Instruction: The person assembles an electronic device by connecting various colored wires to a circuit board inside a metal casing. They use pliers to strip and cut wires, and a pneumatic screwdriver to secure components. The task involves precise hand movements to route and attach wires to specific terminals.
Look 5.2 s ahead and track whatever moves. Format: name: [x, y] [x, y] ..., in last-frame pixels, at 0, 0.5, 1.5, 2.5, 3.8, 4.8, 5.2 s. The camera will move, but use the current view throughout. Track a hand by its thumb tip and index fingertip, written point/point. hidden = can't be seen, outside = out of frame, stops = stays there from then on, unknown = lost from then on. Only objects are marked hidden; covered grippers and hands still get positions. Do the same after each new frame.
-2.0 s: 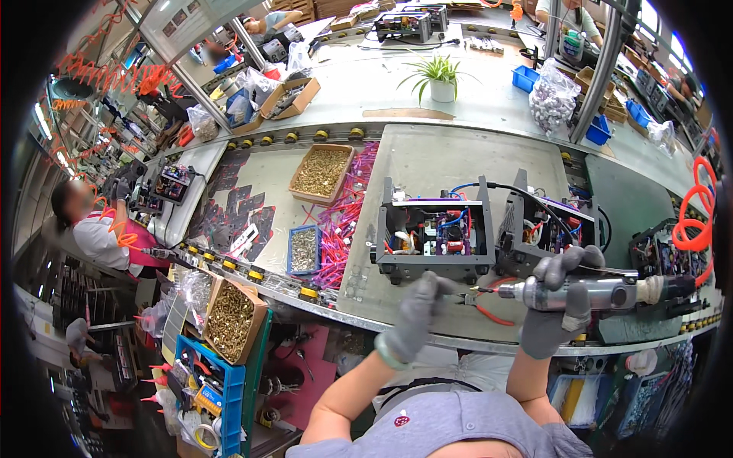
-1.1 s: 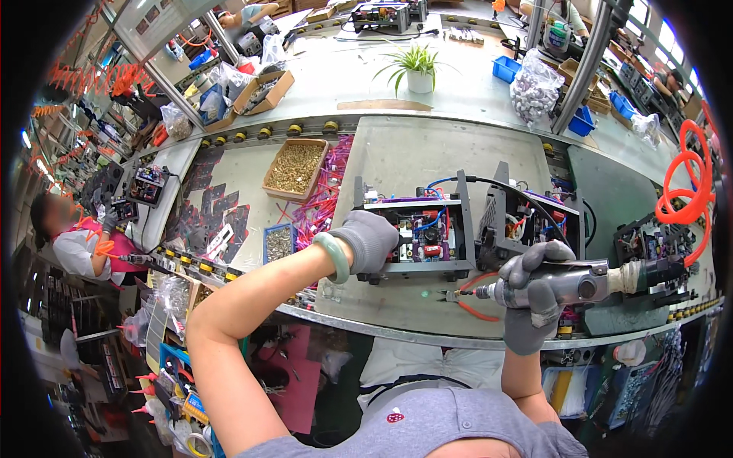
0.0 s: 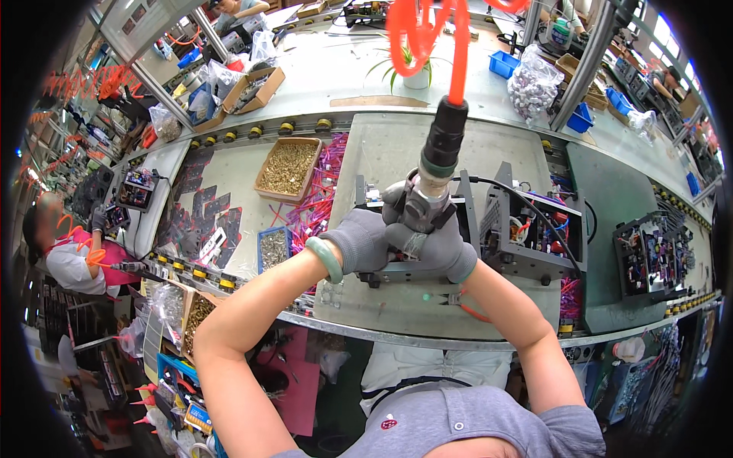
pneumatic screwdriver with orange hose: [428, 197] [585, 306] [618, 341] [607, 264] [593, 217] stops
left hand: [385, 250]/[388, 240] [363, 299]/[377, 297] [506, 301]/[508, 313] [526, 226]/[526, 213] [516, 176]/[525, 175] [515, 207]/[512, 208] [510, 206]/[510, 206]
right hand: [382, 233]/[382, 201] [545, 321]/[557, 267] [596, 332]/[608, 305] [600, 272]/[591, 242] [590, 212]/[581, 201] stops

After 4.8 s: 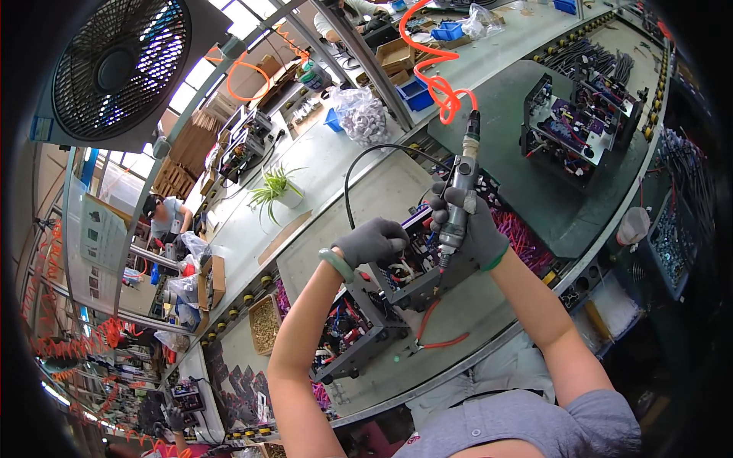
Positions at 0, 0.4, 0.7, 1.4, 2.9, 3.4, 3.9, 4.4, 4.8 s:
pneumatic screwdriver with orange hose: [460, 192] [461, 188] [461, 188] [463, 190] [443, 165] [410, 172] [437, 160] [372, 188] [421, 182]
left hand: [403, 244]/[406, 244] [400, 246]/[404, 244] [406, 247]/[398, 242] [399, 259]/[398, 248] [405, 257]/[403, 253] [405, 257]/[403, 251] [407, 259]/[405, 251] [363, 242]/[366, 231] [418, 318]/[436, 316]
right hand: [450, 191]/[439, 187] [449, 193]/[440, 188] [449, 192]/[441, 187] [452, 187]/[444, 185] [408, 187]/[415, 167] [392, 212]/[383, 191] [400, 185]/[404, 167] [364, 220]/[363, 200] [381, 227]/[380, 196]

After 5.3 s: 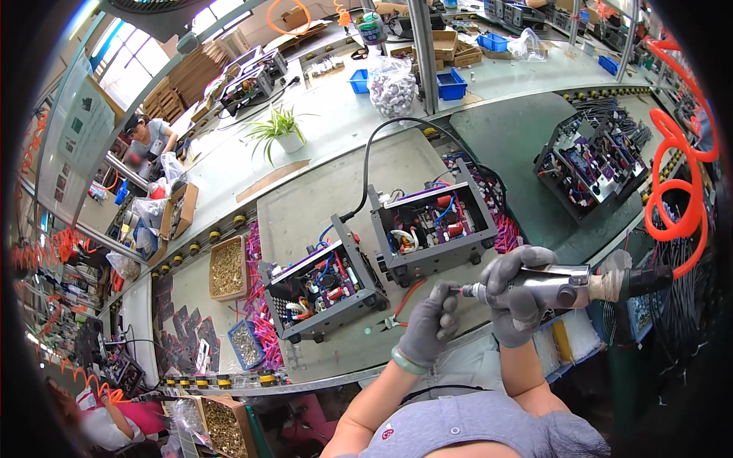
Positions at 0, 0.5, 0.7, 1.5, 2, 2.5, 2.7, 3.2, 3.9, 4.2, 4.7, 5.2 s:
pneumatic screwdriver with orange hose: [558, 286] [558, 266] [581, 265] [543, 210] [488, 213] [430, 200] [444, 188] [414, 209] [364, 196] [472, 186] [466, 230] [435, 340]
black metal device casing with circuit board: [323, 287] [323, 287] [323, 287] [323, 287] [323, 287] [323, 287] [323, 287] [330, 281] [265, 251] [292, 251] [320, 228] [320, 225]
black metal device casing with circuit board: [433, 226] [433, 226] [433, 226] [433, 226] [433, 226] [433, 226] [433, 226] [435, 222] [360, 189] [410, 175] [420, 178] [420, 178]
left hand: [438, 284]/[454, 290] [424, 292]/[424, 276] [405, 251]/[401, 241] [412, 260]/[408, 258] [413, 258]/[406, 258] [415, 250]/[411, 250] [413, 247]/[412, 244] [287, 287]/[281, 265] [242, 285]/[226, 284] [347, 301]/[308, 290] [348, 264]/[309, 262] [258, 333]/[255, 330]
right hand: [522, 307]/[528, 252] [551, 263]/[545, 225] [572, 260]/[568, 218] [509, 217]/[504, 184] [429, 230]/[443, 200] [400, 231]/[401, 201] [407, 220]/[408, 192] [400, 209]/[393, 209] [358, 222]/[354, 210] [460, 187]/[452, 182] [435, 239]/[436, 225] [414, 342]/[406, 331]

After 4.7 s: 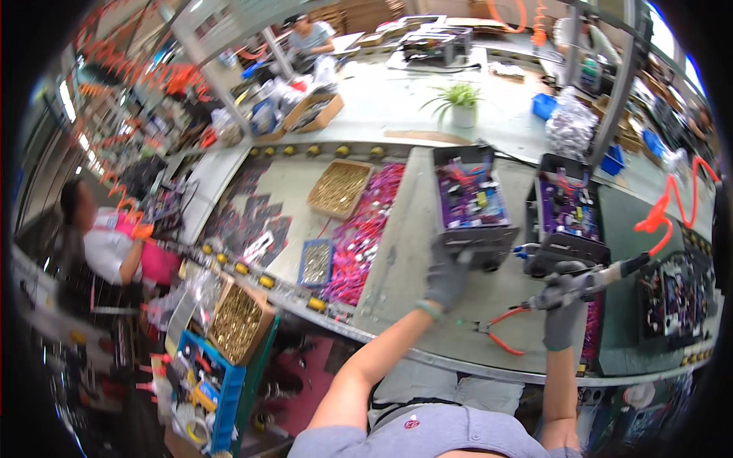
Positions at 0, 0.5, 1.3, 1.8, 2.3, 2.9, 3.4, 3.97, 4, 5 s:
pneumatic screwdriver with orange hose: [582, 286] [499, 361] [439, 358] [456, 375] [488, 382] [498, 383] [497, 386] [479, 362] [479, 362] [470, 325]
left hand: [469, 252]/[434, 228] [334, 258]/[331, 254] [339, 259]/[340, 258] [459, 314]/[457, 308] [407, 288]/[409, 291] [411, 293]/[413, 288] [448, 298]/[449, 295] [428, 282]/[439, 289] [429, 282]/[440, 291] [444, 210]/[453, 216]
right hand: [557, 277]/[562, 267] [485, 352]/[480, 339] [456, 377]/[439, 354] [444, 382]/[440, 362] [490, 373]/[480, 369] [500, 377]/[492, 361] [495, 381]/[491, 361] [483, 374]/[466, 341] [481, 373]/[465, 340] [463, 310]/[459, 300]

